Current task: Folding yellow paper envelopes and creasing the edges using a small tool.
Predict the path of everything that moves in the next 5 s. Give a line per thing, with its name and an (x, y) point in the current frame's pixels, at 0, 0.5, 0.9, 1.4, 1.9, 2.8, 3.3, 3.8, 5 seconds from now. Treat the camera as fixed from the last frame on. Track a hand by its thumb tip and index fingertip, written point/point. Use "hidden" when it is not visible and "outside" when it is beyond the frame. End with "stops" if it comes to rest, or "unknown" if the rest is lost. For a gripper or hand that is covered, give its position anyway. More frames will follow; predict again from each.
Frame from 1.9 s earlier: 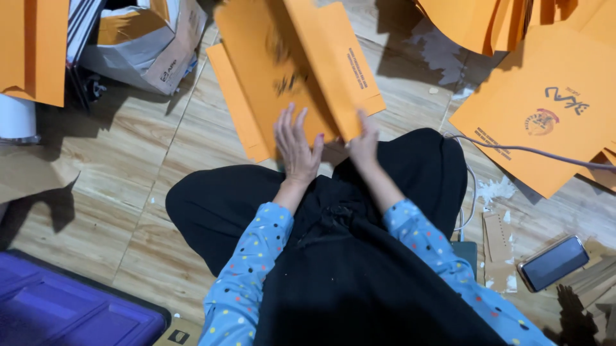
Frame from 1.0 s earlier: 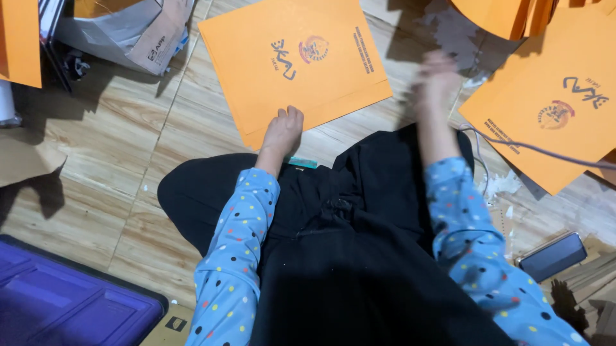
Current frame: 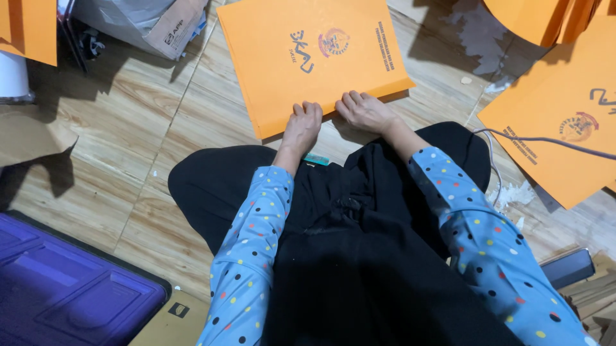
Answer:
yellow printed paper envelope: (314, 54) (314, 51) (311, 45) (309, 43) (308, 48) (311, 46) (311, 48) (310, 43) outside
small teal creasing tool: (316, 160) (316, 160) (316, 160) (316, 160) (316, 160) (337, 77) (333, 82) (282, 157) (309, 163)
left hand: (319, 121)/(313, 104) (308, 107)/(309, 112) (310, 109)/(304, 99) (272, 120)/(260, 103) (264, 120)/(252, 112) (263, 120)/(255, 117) (263, 119)/(253, 109) (287, 116)/(275, 105) (322, 114)/(302, 81)
right hand: (344, 110)/(341, 102) (334, 102)/(340, 103) (334, 94)/(334, 89) (388, 79)/(393, 66) (390, 85)/(391, 81) (348, 86)/(349, 88) (340, 96)/(345, 93) (296, 158)/(301, 153) (450, 62)/(457, 55)

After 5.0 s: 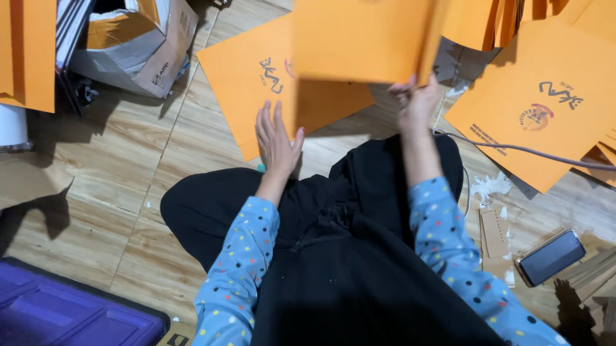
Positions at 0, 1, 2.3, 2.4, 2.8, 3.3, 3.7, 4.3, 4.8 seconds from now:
yellow printed paper envelope: (366, 24) (467, 34) stops
yellow printed paper envelope: (265, 82) (280, 77) (288, 87) (290, 89) (290, 90) (288, 87) (286, 81) stops
left hand: (301, 132)/(279, 104) (307, 141)/(294, 116) (302, 155)/(292, 137) (303, 154)/(294, 138) (299, 151)/(293, 143) (292, 137)/(293, 138) (289, 133)/(290, 135) (284, 139)/(276, 123) (250, 153)/(237, 138)
right hand: (409, 75)/(414, 69) (320, 124)/(310, 110) (375, 104)/(380, 106) (378, 101)/(380, 104) (379, 102)/(379, 107) (317, 142)/(315, 130) (312, 125)/(316, 126) (325, 123)/(324, 109) (377, 102)/(384, 86)

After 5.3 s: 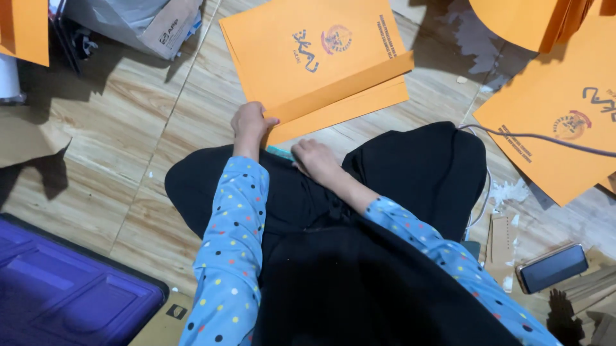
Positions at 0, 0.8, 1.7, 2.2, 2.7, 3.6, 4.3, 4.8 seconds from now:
yellow printed paper envelope: (316, 52) (315, 52) (316, 58) (319, 60) (310, 58) (312, 60) (304, 67) (359, 7)
small teal creasing tool: (281, 153) (344, 70) (268, 156) (286, 160) stops
left hand: (277, 123)/(267, 117) (272, 126)/(261, 115) (282, 120)/(272, 105) (297, 122)/(288, 117) (308, 120)/(310, 118) (311, 141)/(310, 135) (325, 158)/(313, 154) (321, 151)/(316, 147)
right hand: (296, 164)/(298, 150) (356, 94)/(352, 85) (280, 164)/(275, 156) (318, 139)/(317, 144) (327, 137)/(322, 138) (322, 132)/(323, 135) (325, 134)/(327, 138) (409, 79)/(408, 83)

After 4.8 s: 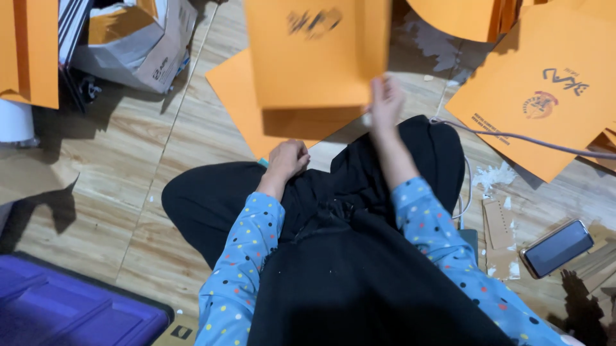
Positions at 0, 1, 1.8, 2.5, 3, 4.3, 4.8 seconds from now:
yellow printed paper envelope: (320, 24) (322, 44) (315, 83) stops
left hand: (308, 157)/(303, 154) (302, 129)/(299, 127) (259, 133)/(256, 129) (259, 126)/(255, 125) (253, 125)/(250, 120) (282, 134)/(278, 129) (275, 130)/(279, 124)
right hand: (374, 80)/(375, 83) (330, 132)/(332, 128) (399, 89)/(394, 86) (394, 88)/(396, 85) (392, 95)/(393, 96) (382, 98)/(387, 96) (384, 96)/(389, 95)

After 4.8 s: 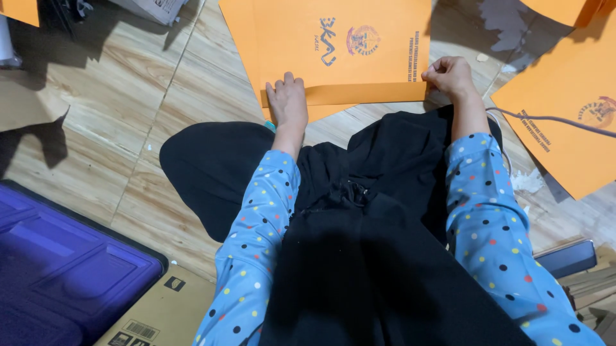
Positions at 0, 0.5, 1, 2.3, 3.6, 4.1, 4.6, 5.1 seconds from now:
yellow printed paper envelope: (343, 41) (344, 40) (345, 42) (342, 14) (334, 3) (336, 12) (341, 22) (347, 39)
left hand: (292, 95)/(297, 88) (289, 95)/(296, 91) (295, 96)/(294, 88) (286, 85)/(319, 52) (294, 88)/(317, 58) (284, 87)/(319, 53) (295, 82)/(321, 53) (311, 107)/(303, 99)
right hand: (422, 74)/(428, 75) (423, 75)/(429, 74) (423, 77)/(430, 75) (380, 9)/outside (274, 21)/outside (371, 8)/outside (409, 7)/outside (329, 135)/(333, 137)

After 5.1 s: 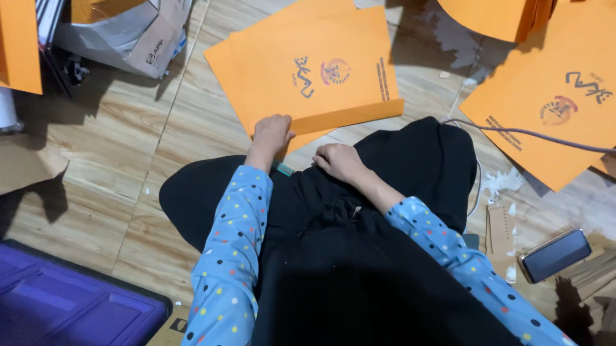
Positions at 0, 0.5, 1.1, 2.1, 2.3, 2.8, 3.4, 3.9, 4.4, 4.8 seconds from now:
yellow printed paper envelope: (316, 73) (295, 74) (393, 5) (493, 27) stops
yellow printed paper envelope: (225, 72) (225, 72) (275, 80) (295, 72) (296, 70) (302, 74) stops
left hand: (294, 135)/(286, 128) (330, 101)/(330, 101) (325, 117)/(304, 86) (309, 135)/(311, 119) (310, 137)/(311, 119) (304, 139)/(307, 121) (306, 146)/(303, 131) (306, 143)/(300, 131) (301, 132)/(305, 118) (300, 125)/(302, 129)
right hand: (314, 158)/(318, 160) (318, 155)/(318, 150) (427, 57)/(422, 69) (358, 106)/(369, 89) (375, 91)/(393, 79) (387, 99)/(385, 104) (384, 103)/(386, 109) (387, 100)/(386, 107) (381, 94)/(390, 91) (327, 128)/(329, 117)

